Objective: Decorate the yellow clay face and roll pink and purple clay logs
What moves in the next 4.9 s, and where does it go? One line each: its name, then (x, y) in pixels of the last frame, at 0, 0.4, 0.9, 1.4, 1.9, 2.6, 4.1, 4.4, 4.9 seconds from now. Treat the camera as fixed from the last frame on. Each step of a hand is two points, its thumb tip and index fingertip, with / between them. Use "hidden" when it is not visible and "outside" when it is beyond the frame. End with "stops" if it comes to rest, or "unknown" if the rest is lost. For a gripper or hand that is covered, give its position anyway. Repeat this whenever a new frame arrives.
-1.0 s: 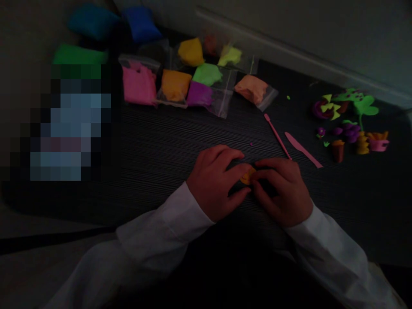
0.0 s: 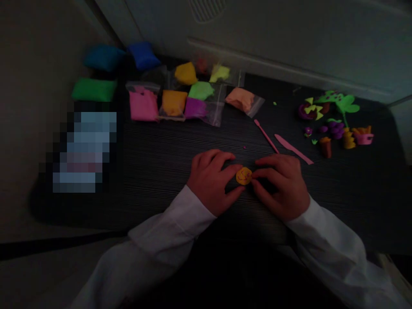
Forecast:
left hand: (242, 187)/(242, 168) (242, 184)/(242, 169) (241, 184)/(242, 168) (241, 184)/(242, 168) (242, 184)/(242, 169) (238, 179)/(240, 165) (259, 133)/(254, 135) (261, 129)/(252, 135) (263, 133)/(256, 138)
right hand: (257, 183)/(253, 176) (253, 182)/(250, 177) (252, 182)/(248, 177) (252, 183)/(248, 178) (253, 183)/(249, 178) (265, 176)/(261, 171) (271, 146)/(268, 135) (269, 143)/(265, 133) (267, 147)/(265, 137)

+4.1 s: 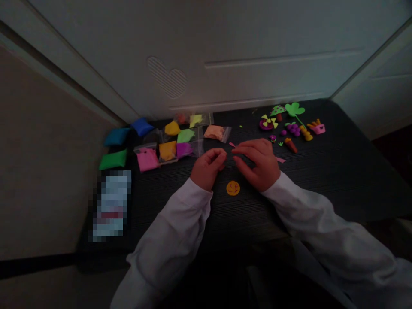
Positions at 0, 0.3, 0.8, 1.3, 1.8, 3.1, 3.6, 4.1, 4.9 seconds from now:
left hand: (227, 155)/(226, 156) (226, 153)/(224, 157) (228, 155)/(227, 159) (230, 156)/(229, 159) (228, 156)/(227, 159) (232, 163)/(232, 163) stops

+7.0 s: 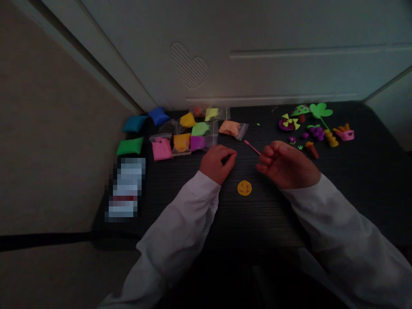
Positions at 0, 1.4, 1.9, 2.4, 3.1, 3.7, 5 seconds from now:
right hand: (280, 148)/(278, 149) (273, 154)/(279, 142) (270, 153)/(274, 140) (266, 156)/(272, 140) (269, 150)/(270, 142) (260, 153)/(259, 145) (257, 148)/(233, 101)

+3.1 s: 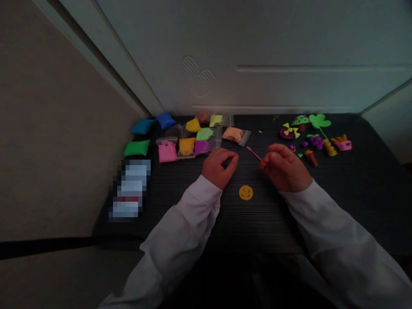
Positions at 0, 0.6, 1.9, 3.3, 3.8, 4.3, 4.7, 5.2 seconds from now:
tiny pink clay piece: hidden hidden (236, 120) hidden hidden (234, 123) (234, 129) (233, 140)
left hand: (238, 158)/(239, 158) (205, 135)/(220, 132) (189, 73)/(235, 31) (170, 73)/(206, 32) (168, 71)/(203, 28) (179, 73)/(220, 31) (174, 64)/(220, 14) (168, 56)/outside
right hand: (272, 156)/(272, 149) (263, 159)/(262, 152) (263, 154)/(244, 114) (248, 195)/(234, 156) (249, 179)/(234, 138) (250, 174)/(238, 125) (248, 191)/(234, 145) (261, 191)/(244, 134)

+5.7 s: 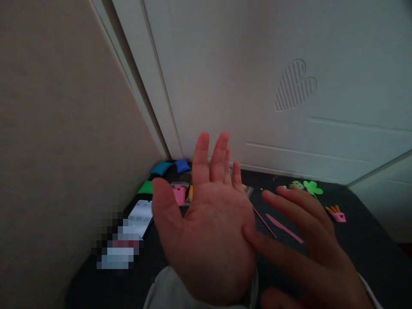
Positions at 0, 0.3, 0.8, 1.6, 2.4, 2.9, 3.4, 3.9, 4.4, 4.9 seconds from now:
left hand: (161, 181)/(207, 135) (169, 176)/(213, 135) (172, 176)/(214, 136) (202, 169)/(234, 147) (213, 168)/(247, 148) (222, 168)/(261, 149) (220, 167)/(263, 151) (191, 155)/(213, 143) (175, 151)/(197, 139) (210, 147)/(226, 142)
right hand: (258, 292)/(246, 239) (260, 303)/(248, 244) (262, 303)/(250, 250) outside/(251, 262) (265, 287)/(251, 259) outside/(254, 261) outside/(248, 261) (288, 203)/(276, 189) (249, 233)/(248, 230) (251, 221)/(249, 222)

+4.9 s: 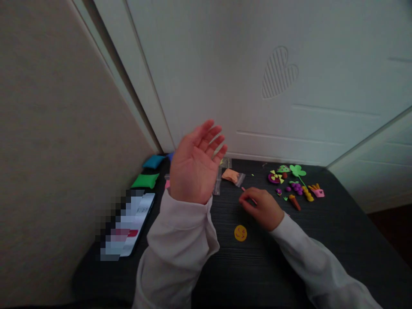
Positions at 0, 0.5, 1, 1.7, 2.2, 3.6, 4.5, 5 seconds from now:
tiny pink clay piece: hidden (279, 180) (278, 178) (274, 176) (301, 168) hidden hidden hidden
left hand: (201, 130)/(216, 126) (271, 191)/(288, 179) (268, 185)/(285, 177) (269, 182)/(276, 180) (240, 205)/(240, 205) (214, 146)/(235, 123) (216, 143)/(245, 124) (219, 143)/(248, 127)
right hand: (243, 202)/(241, 203) (276, 183)/(274, 182) (280, 183)/(277, 176) (275, 178)/(275, 180) (308, 168)/(303, 169) (260, 211)/(247, 197) (251, 236)/(241, 210) (250, 243)/(244, 209)

